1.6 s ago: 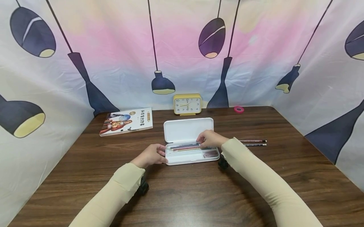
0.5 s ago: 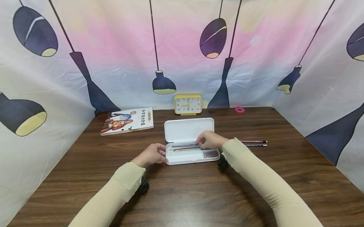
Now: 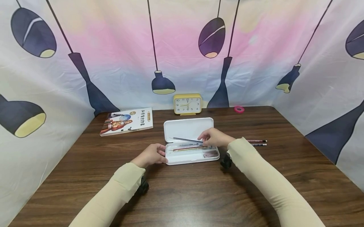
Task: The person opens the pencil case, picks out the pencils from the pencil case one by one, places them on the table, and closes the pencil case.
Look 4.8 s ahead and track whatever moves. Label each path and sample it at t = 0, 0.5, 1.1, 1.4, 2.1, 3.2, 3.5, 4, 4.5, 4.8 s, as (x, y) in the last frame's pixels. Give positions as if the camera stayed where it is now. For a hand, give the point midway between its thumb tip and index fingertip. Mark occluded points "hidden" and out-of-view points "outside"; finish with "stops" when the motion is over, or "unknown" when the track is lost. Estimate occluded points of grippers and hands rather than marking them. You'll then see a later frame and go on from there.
dark blue pencil: (192, 140) (199, 139) (213, 138) (218, 138) (227, 141) (241, 145) (243, 147) stops
right hand: (197, 143) (207, 142) (220, 141) (226, 141) (235, 144) (251, 147) (253, 149) (251, 150) (244, 143) (236, 141)

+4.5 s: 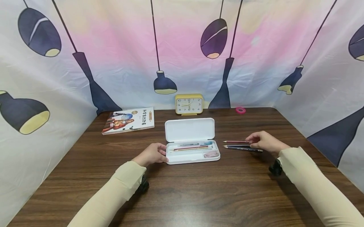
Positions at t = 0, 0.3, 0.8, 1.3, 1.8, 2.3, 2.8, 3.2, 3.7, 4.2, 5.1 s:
right hand: (245, 144) (237, 141) (225, 140) (214, 140) (207, 142) (203, 143) (201, 146) (200, 146) (199, 146) (196, 147) (191, 147)

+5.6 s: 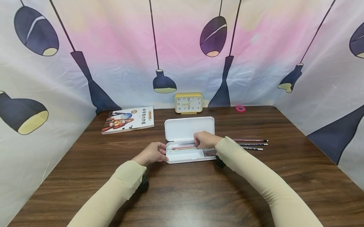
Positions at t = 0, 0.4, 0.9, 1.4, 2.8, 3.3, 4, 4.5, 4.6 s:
yellow pencil: (192, 149) (192, 149) (192, 149) (195, 145) (219, 143) (226, 142) (238, 146) (243, 149) (244, 149)
right hand: (194, 146) (192, 146) (190, 147) (188, 146) (214, 144) (221, 143) (232, 147) (239, 149) (239, 149)

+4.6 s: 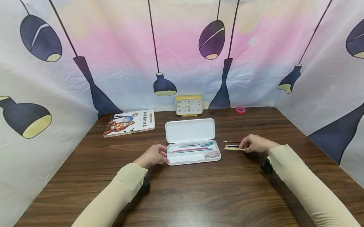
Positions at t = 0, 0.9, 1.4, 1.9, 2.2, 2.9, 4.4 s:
right hand: (239, 150) (232, 146) (214, 144) (207, 146) (205, 146) (200, 147) (206, 144)

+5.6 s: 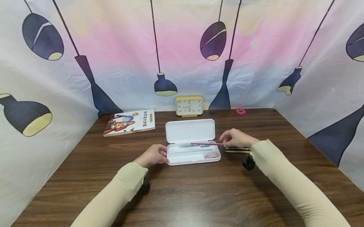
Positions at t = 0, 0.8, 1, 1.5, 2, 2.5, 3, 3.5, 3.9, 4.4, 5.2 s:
pinkish-red pencil: (208, 144) (221, 145) (225, 146) (230, 149) (238, 151) (244, 154) (248, 155) stops
right hand: (219, 144) (232, 145) (235, 146) (240, 150) (248, 151) (255, 154) (257, 155) (248, 146) (236, 142) (229, 141) (212, 141)

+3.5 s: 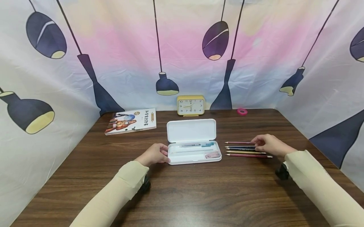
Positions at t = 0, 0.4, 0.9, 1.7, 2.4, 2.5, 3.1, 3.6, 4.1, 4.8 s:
right hand: (250, 146) (238, 142) (230, 141) (213, 141) (203, 143) (202, 144) (199, 148) stops

